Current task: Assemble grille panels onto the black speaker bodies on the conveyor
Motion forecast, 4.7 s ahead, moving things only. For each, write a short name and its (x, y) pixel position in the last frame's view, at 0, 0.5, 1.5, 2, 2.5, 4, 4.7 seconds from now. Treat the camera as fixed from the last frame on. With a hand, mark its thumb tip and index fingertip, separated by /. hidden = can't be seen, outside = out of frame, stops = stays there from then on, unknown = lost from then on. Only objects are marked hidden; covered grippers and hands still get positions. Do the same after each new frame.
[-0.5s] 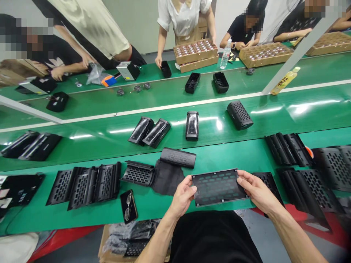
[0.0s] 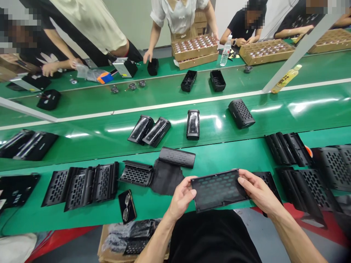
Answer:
black perforated grille panel: (219, 190) (219, 190) (214, 183) (194, 182) (161, 166) (198, 184) (192, 163)
black speaker body: (193, 124) (193, 124) (193, 124) (193, 124) hidden (172, 210) (172, 183)
left hand: (196, 191)/(198, 179) (195, 196)/(197, 181) (182, 168)/(195, 174) (186, 164)/(203, 170) (154, 160)/(176, 159) (169, 195)/(195, 165) (173, 180)/(177, 150)
right hand: (239, 177)/(232, 172) (239, 175)/(233, 170) (230, 165)/(225, 164) (205, 140)/(205, 143) unknown

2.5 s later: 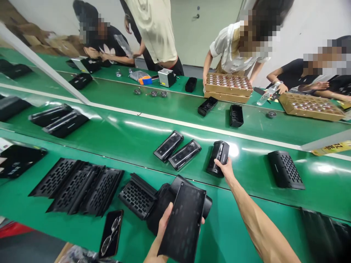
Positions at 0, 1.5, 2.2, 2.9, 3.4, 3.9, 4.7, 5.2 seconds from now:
black perforated grille panel: (183, 221) outside outside hidden hidden outside outside (258, 179)
black speaker body: hidden outside outside hidden outside outside outside (257, 180)
left hand: (172, 201)/(199, 213) outside outside/(221, 224) outside/(220, 219) outside/(217, 220) outside/(210, 225) (229, 240)/(223, 214) (233, 212)/(223, 193)

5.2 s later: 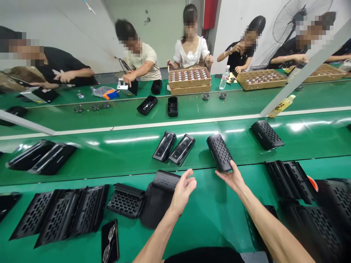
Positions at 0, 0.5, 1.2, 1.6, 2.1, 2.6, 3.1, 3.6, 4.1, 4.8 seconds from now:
black perforated grille panel: (222, 152) (233, 144) stops
black speaker body: (220, 153) (232, 144) stops
black perforated grille panel: (270, 227) (270, 227) (270, 234) (207, 213) (207, 217) (208, 212) (208, 212) (208, 211) (208, 217) (211, 223)
black mesh fabric sheet: (156, 207) (156, 207) (156, 207) (156, 207) (161, 211) (190, 241) (209, 230) (208, 220) (208, 219) (210, 227)
left hand: (194, 182)/(191, 171) (187, 204)/(188, 203) (182, 217)/(183, 215) (161, 218)/(161, 219) (165, 225)/(165, 229) (190, 231)/(188, 236) (201, 221)/(201, 220) (206, 219)/(201, 207) (197, 209)/(193, 205) (205, 219)/(196, 201)
right hand: (231, 161)/(227, 164) (240, 162)/(243, 166) (269, 229)/(270, 232) (204, 228)/(205, 232) (196, 230)/(193, 222) (201, 242)/(199, 227) (211, 231)/(217, 232) (214, 219)/(212, 219) (218, 219)/(221, 216) (223, 218)/(223, 220)

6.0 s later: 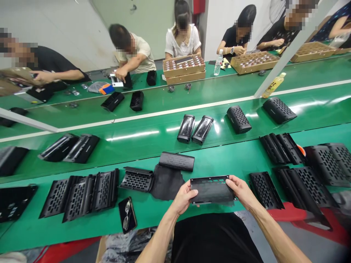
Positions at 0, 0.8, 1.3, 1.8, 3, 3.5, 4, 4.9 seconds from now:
black speaker body: (202, 129) (202, 129) (202, 129) (202, 129) (202, 129) (209, 124) (238, 132) (158, 227)
black perforated grille panel: (212, 190) (215, 188) (216, 188) (216, 188) (209, 190) (185, 173) (184, 169) (192, 194)
black mesh fabric sheet: (212, 191) (215, 189) (216, 189) (216, 188) (209, 189) (184, 171) (182, 168) hidden
left hand: (199, 190)/(201, 182) (198, 185)/(201, 179) (201, 190)/(203, 181) (199, 186)/(204, 181) (195, 171)/(211, 183) (173, 162)/(196, 164) (167, 165)/(197, 162) (185, 198)/(196, 174)
right hand: (226, 179)/(226, 182) (229, 178)/(227, 175) (232, 177)/(230, 174) (233, 178)/(230, 175) (221, 168)/(218, 169) (210, 127)/(211, 129) (265, 137)/(238, 133) (200, 192)/(206, 157)

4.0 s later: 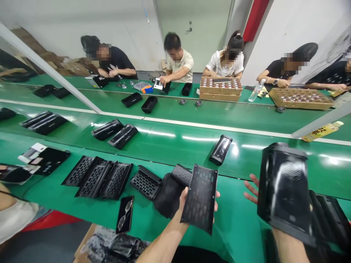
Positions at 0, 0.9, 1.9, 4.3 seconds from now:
black speaker body: (285, 190) (213, 242) (232, 227) (243, 217)
black perforated grille panel: (200, 198) (210, 226) hidden hidden
left hand: (185, 188)/(216, 196) (198, 240)/(215, 213) (200, 220)/(200, 179) (212, 213)/(222, 191)
right hand: (314, 203)/(271, 179) (216, 241)/(232, 200) (241, 253)/(261, 223) (248, 249)/(255, 218)

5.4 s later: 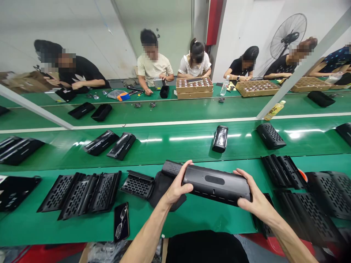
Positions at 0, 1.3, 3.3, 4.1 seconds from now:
black speaker body: (216, 184) (207, 136) stops
black perforated grille panel: (216, 169) (211, 135) stops
black mesh fabric sheet: (163, 188) (163, 188) (196, 210) (218, 206)
left hand: (193, 184)/(191, 163) (184, 176)/(181, 176) (184, 195)/(188, 199) (187, 217)/(188, 216)
right hand: (235, 196)/(236, 173) (213, 153)/(216, 153) (200, 203)/(198, 205) (220, 200)/(215, 201)

